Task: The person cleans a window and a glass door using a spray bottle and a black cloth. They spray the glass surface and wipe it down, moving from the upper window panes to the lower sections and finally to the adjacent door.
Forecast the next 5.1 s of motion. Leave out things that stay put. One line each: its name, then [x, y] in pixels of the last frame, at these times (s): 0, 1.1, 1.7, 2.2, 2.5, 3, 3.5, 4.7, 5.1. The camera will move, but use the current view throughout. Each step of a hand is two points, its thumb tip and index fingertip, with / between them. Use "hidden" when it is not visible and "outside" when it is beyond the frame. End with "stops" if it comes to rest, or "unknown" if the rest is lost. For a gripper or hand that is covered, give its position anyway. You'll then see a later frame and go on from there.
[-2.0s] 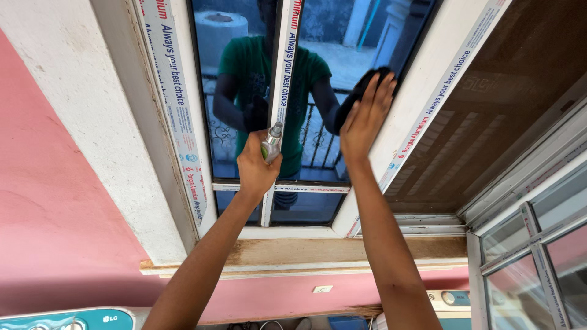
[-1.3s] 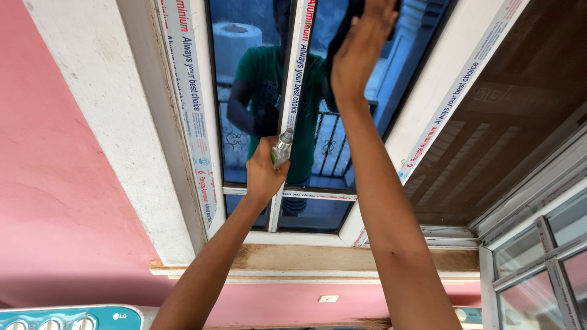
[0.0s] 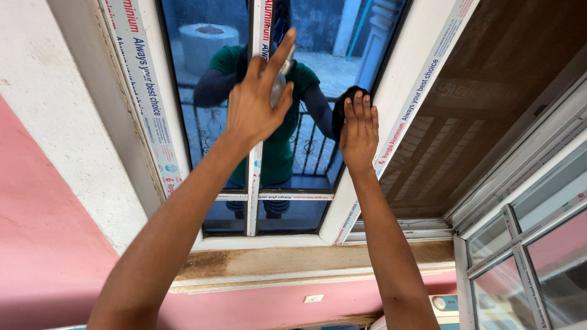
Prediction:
small clear spray bottle: [278, 81] [241, 82] [247, 144] [257, 148] [256, 148] [256, 148] [249, 150] [238, 138] [249, 118]
black cloth: [347, 108] [343, 118] [336, 136] [298, 164] [334, 108] [292, 145] [286, 150] [284, 134] [303, 23]
left hand: [289, 85]/[286, 37] [245, 86]/[247, 56] [249, 147]/[251, 119] [263, 151]/[253, 124] [262, 151]/[254, 124] [261, 152]/[254, 130] [257, 151]/[246, 124] [254, 142]/[233, 117] [263, 123]/[244, 95]
right hand: [350, 116]/[350, 98] [347, 128]/[344, 111] [339, 149]/[337, 132] [304, 176]/[290, 162] [335, 122]/[334, 97] [291, 159]/[274, 149] [282, 167]/[266, 155] [271, 170]/[263, 141] [256, 65]/[284, 12]

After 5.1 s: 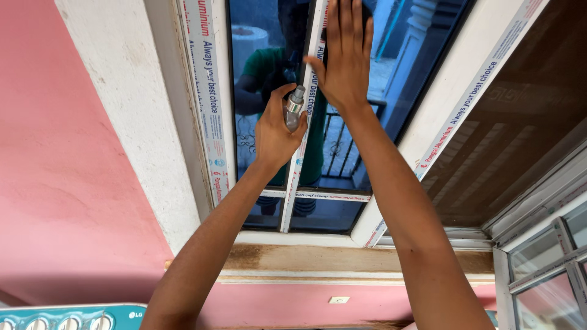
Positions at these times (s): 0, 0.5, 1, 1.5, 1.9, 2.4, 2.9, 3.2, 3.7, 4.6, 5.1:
small clear spray bottle: [293, 108] [314, 98] [320, 97] [319, 100] [319, 98] [326, 116] [313, 150] [312, 150] [310, 148] [307, 148] [305, 146]
black cloth: [353, 16] outside [363, 96] [405, 29] [344, 141] [419, 54] [392, 119] [370, 161] [326, 163] [367, 129] [325, 154]
left hand: [306, 114]/[290, 85] [321, 103]/[312, 74] [327, 102]/[322, 77] [331, 103]/[315, 91] [329, 99]/[315, 92] [330, 117]/[321, 108] [318, 151]/[311, 143] [318, 150]/[311, 143] [316, 149]/[308, 140] stops
right hand: [303, 58]/[335, 6] [363, 9]/outside [330, 126]/[358, 92] [387, 29]/outside [333, 171]/[331, 142] [385, 69]/[426, 25] [357, 140]/[397, 115] [342, 172]/[376, 158] [294, 187]/[314, 162] [338, 148]/[366, 126] [297, 179]/[308, 152]

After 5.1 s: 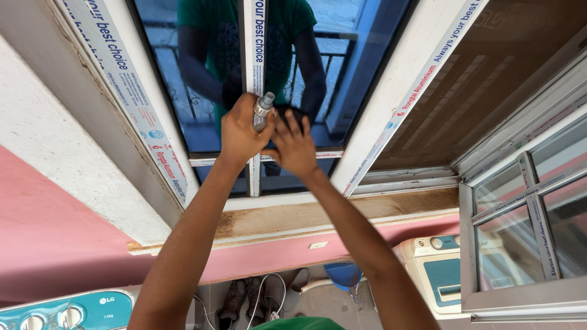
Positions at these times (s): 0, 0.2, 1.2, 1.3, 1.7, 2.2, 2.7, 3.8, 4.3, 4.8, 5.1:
small clear spray bottle: [261, 112] [260, 113] [251, 105] [251, 105] [238, 117] [201, 110] [151, 89] [180, 124] [150, 101] [178, 102] [178, 110]
black cloth: [290, 116] [322, 68] [322, 90] [298, 101] [352, 11] [287, 114] outside [307, 47] [305, 58] [275, 63] [208, 132]
left hand: [273, 110]/[258, 104] [272, 109]/[258, 107] [265, 102]/[252, 103] [265, 102]/[252, 103] [258, 112]/[246, 113] [217, 103]/[197, 94] [170, 92]/[122, 32] [174, 130]/[206, 107] [164, 106]/[169, 73] [190, 114]/[221, 101] [192, 114]/[218, 108]
right hand: [261, 149]/[269, 116] [289, 107]/[310, 69] [301, 109]/[327, 83] [278, 126]/[286, 97] [330, 28]/outside [274, 138]/[269, 113] outside [276, 74]/[294, 36] [278, 85]/[295, 47] [276, 94]/[268, 67] [201, 142]/[195, 125]

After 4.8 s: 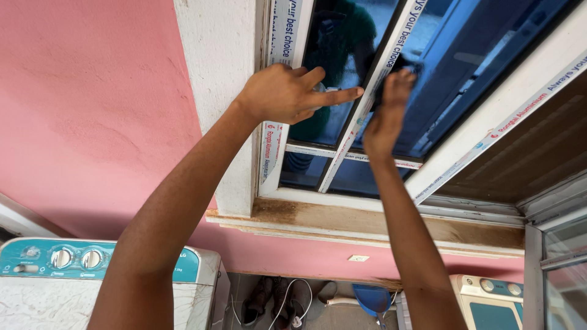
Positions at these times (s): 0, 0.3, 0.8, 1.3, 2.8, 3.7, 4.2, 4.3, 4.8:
small clear spray bottle: [317, 92] [318, 98] [316, 73] [319, 72] [317, 67] stops
black cloth: [396, 75] [306, 125] [347, 99] [326, 138] [390, 5] outside outside outside outside
left hand: [318, 104]/[359, 97] [324, 104]/[357, 101] [327, 77]/[358, 69] [316, 68]/[358, 64] [316, 64]/[353, 53] [313, 66]/[351, 58] [316, 67]/[352, 53] [319, 67]/[352, 54] [315, 69]/[353, 58]
right hand: [385, 102]/[391, 77] [297, 132]/[298, 117] [336, 115]/[325, 105] [323, 155]/[309, 146] [355, 48]/outside outside outside outside outside

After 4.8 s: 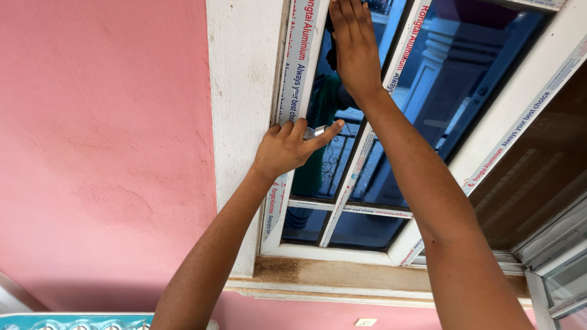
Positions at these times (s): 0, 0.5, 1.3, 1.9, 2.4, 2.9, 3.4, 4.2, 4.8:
black cloth: [338, 37] [370, 11] [351, 71] [327, 52] [331, 155] [367, 60] [332, 174] [322, 153] [341, 144]
right hand: [336, 30]/outside [372, 22]/outside [353, 86]/[343, 61] [314, 80]/[320, 49] [328, 171]/[312, 161] [342, 71]/[367, 31] [315, 199]/[325, 175] [296, 167]/[308, 142] [332, 169]/[333, 146]

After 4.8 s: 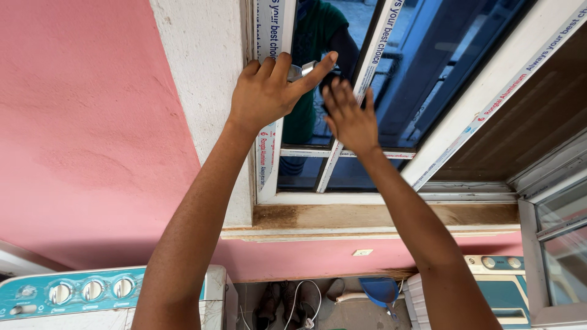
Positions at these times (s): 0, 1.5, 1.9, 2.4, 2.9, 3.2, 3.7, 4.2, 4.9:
small clear spray bottle: [298, 72] [293, 73] [295, 72] [293, 72] [295, 73] [293, 70] [284, 179] [280, 191] [273, 202]
black cloth: [334, 87] [325, 88] outside outside [336, 69] [350, 7] [333, 175] [329, 240] [333, 244]
left hand: [301, 68]/[333, 54] [295, 71]/[327, 54] [292, 68]/[329, 54] [290, 70]/[327, 55] [294, 70]/[328, 54] [295, 69]/[330, 54] [286, 179]/[291, 151] [278, 189]/[280, 164] [272, 201]/[274, 175]
right hand: [324, 118]/[325, 90] [316, 116]/[302, 94] outside outside [335, 90]/[316, 73] [340, 31]/outside [334, 185]/[329, 168] [328, 244]/[328, 228] [331, 246]/[331, 233]

